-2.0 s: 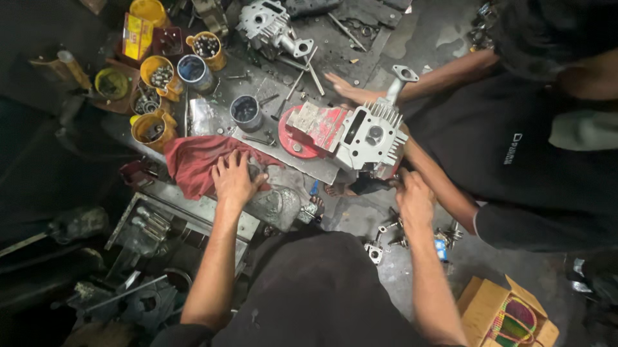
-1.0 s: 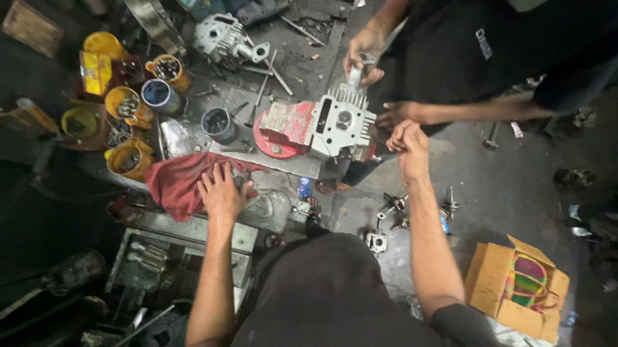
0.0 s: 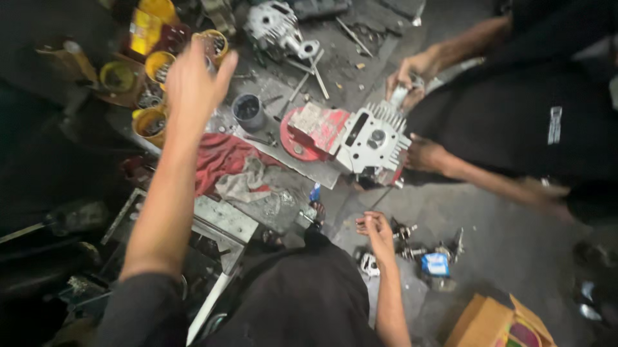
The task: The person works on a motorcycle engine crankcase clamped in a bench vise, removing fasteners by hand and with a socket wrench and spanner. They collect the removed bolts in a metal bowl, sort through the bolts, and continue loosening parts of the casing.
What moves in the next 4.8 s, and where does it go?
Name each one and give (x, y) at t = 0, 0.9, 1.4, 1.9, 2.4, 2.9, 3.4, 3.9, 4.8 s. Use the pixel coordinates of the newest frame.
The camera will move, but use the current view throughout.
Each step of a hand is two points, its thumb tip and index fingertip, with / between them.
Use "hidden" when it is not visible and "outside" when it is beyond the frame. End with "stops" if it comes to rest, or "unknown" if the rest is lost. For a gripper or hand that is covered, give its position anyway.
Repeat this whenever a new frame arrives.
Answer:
engine crankcase half with long studs: (214, 14) outside (185, 32) (316, 212) (355, 274) (368, 166) (433, 149) (381, 153) (377, 123)
steel vise handle: (398, 184) (391, 184) (396, 190) (399, 183) (399, 183) (399, 183) (399, 183) (399, 183) (410, 155)
left hand: (232, 60)/(205, 46) outside (117, 84)/(125, 55) (265, 209)/(294, 208) (302, 224)/(341, 235) (326, 204)/(308, 176) (398, 319)/(320, 335) (340, 212)/(335, 199) (336, 194)/(336, 186)
right hand: (372, 216)/(366, 215) (392, 175)/(382, 167) (402, 191)/(404, 188) (382, 124)/(335, 133) (423, 215)/(384, 210) (417, 228)/(426, 167) (466, 135)/(459, 104) (417, 143)/(403, 119) (414, 146)/(409, 145)

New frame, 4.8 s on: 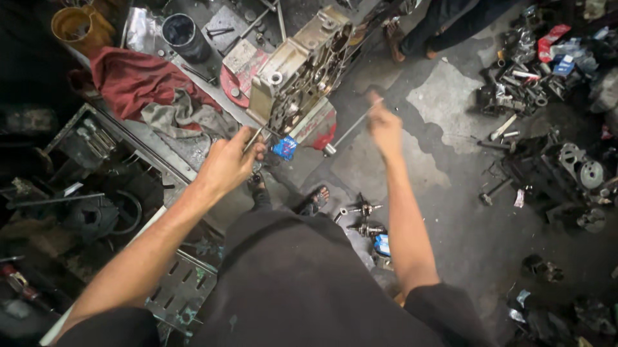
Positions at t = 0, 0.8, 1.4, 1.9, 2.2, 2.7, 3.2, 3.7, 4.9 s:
engine crankcase half with long studs: (301, 75) (306, 58) (315, 62) (310, 56) (312, 55) (310, 60) (305, 57) (302, 53) (299, 52)
steel vise handle: (353, 125) (351, 125) (320, 153) (298, 172) (344, 123) (323, 147) (309, 154) (320, 143) (321, 138)
left hand: (256, 146)/(259, 138) (256, 141)/(261, 130) (264, 140)/(263, 128) (262, 138)/(262, 125) (262, 137)/(262, 123) (260, 140)/(259, 125) (259, 140)/(257, 126) (253, 139)/(253, 127) (253, 136)/(253, 123)
right hand: (369, 118)/(365, 117) (369, 121)/(360, 112) (315, 169)/(307, 164) (298, 191)/(291, 185) (343, 124)/(342, 123) (315, 158)/(317, 159) (302, 177)/(298, 171) (313, 158)/(308, 154) (332, 131)/(333, 114)

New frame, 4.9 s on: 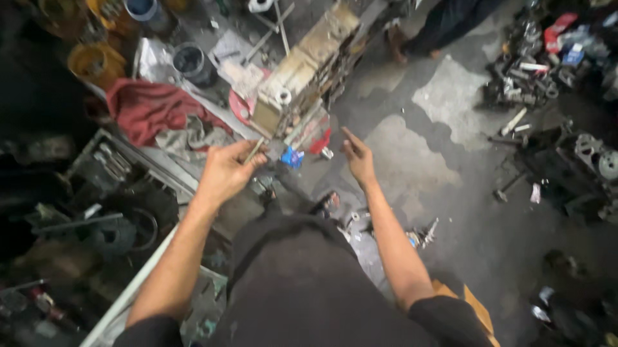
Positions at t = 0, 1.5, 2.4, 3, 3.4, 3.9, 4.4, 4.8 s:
steel vise handle: (330, 152) (331, 144) (328, 150) (348, 127) (322, 162) (302, 180) (305, 176) (303, 172)
left hand: (265, 157)/(263, 144) (264, 158)/(262, 142) (267, 158)/(264, 142) (267, 157)/(265, 140) (268, 156)/(264, 139) (268, 157)/(262, 140) (266, 164)/(250, 144) (250, 171)/(227, 165)
right hand: (340, 143)/(340, 126) (334, 124)/(324, 120) (325, 123)/(310, 119) (371, 119)/(358, 94) (317, 174)/(306, 146) (298, 207)/(282, 196) (334, 153)/(331, 157) (333, 133)/(332, 147)

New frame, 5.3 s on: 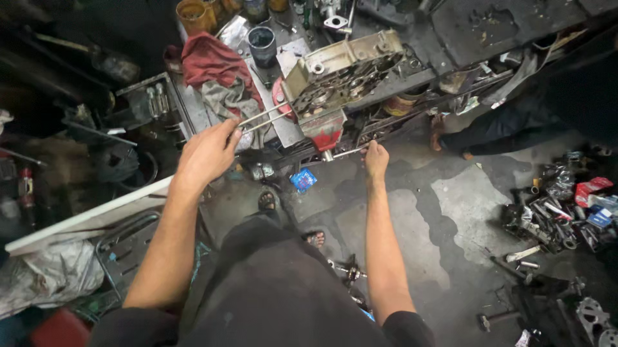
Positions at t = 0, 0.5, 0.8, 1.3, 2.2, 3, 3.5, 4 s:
steel vise handle: (348, 152) (349, 147) (336, 155) (329, 159) (329, 159) (328, 151) (327, 153) (319, 155)
left hand: (238, 132)/(237, 122) (238, 128)/(239, 136) (242, 126)/(247, 142) (178, 23)/(211, 21) outside (257, 133)/(253, 130) (258, 135)/(255, 135) (256, 138)/(251, 142)
right hand: (371, 135)/(362, 142) (595, 36)/(573, 40) (368, 104)/(362, 110) (333, 192)/(333, 193) (340, 251)/(329, 237) (373, 103)/(370, 106) (410, 158)/(399, 144) (295, 143)/(288, 146)

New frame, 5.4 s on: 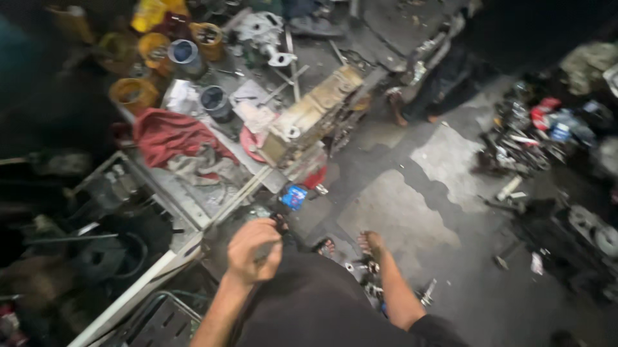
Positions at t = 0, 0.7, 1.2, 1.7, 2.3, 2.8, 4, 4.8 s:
steel vise handle: (320, 190) (315, 192) (314, 191) (308, 202) hidden hidden (325, 187) (325, 187)
round metal bowl of bolts: hidden hidden hidden hidden hidden hidden (389, 139) (402, 22)
crumpled black plastic bag: hidden hidden hidden hidden hidden hidden (385, 141) (384, 13)
left hand: (275, 231)/(272, 226) (320, 187)/(320, 199) (312, 188)/(312, 199) (306, 199)/(309, 206) (336, 179)/(338, 189) (374, 195)/(379, 204) (444, 206)/(440, 209) (389, 68)/(366, 57)
right hand: (358, 225)/(350, 228) (373, 286)/(367, 285) (383, 281)/(377, 284) (390, 175)/(385, 179) (378, 92)/(376, 91) (365, 70)/(363, 77) (403, 123)/(408, 124) (421, 15)/(420, 21)

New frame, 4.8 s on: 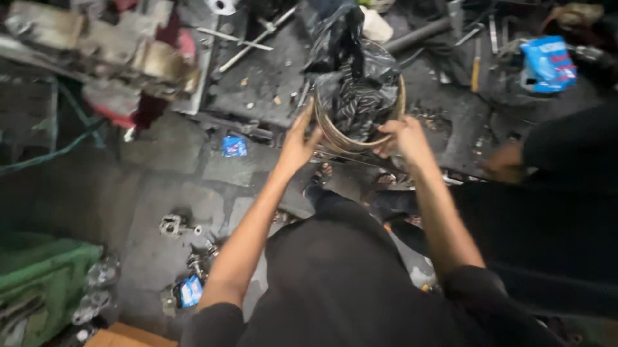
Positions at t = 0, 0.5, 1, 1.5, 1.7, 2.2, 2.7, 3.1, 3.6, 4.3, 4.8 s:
round metal bowl of bolts: (359, 108) (341, 83) stops
crumpled black plastic bag: (352, 82) (343, 54) (342, 79) (268, 28) (264, 67) (260, 87) (261, 80) (261, 74) (299, 15) (232, 72) (284, 74)
blue plastic parts packet: hidden hidden hidden (329, 112) (329, 112) (329, 112) (330, 114) (371, 28) (276, 42) (273, 88) hidden
left hand: (321, 131)/(310, 99) (356, 129)/(375, 57) (337, 76)/(345, 57) (263, 72)/(265, 44) (254, 93)/(253, 73) (238, 116)/(236, 98) (239, 111)/(238, 96) (238, 102)/(233, 89) (262, 71)/(235, 43) (250, 96)/(231, 89) (311, 94)/(317, 79)
right hand: (386, 125)/(383, 129) (394, 109)/(381, 114) (416, 82)/(403, 84) (408, 59)/(400, 56) (394, 44)/(387, 39) (354, 75)/(349, 74) (321, 97)/(344, 96) (391, 35)/(378, 27) (252, 119)/(265, 90) (347, 83)/(335, 73) (380, 68)/(376, 58)

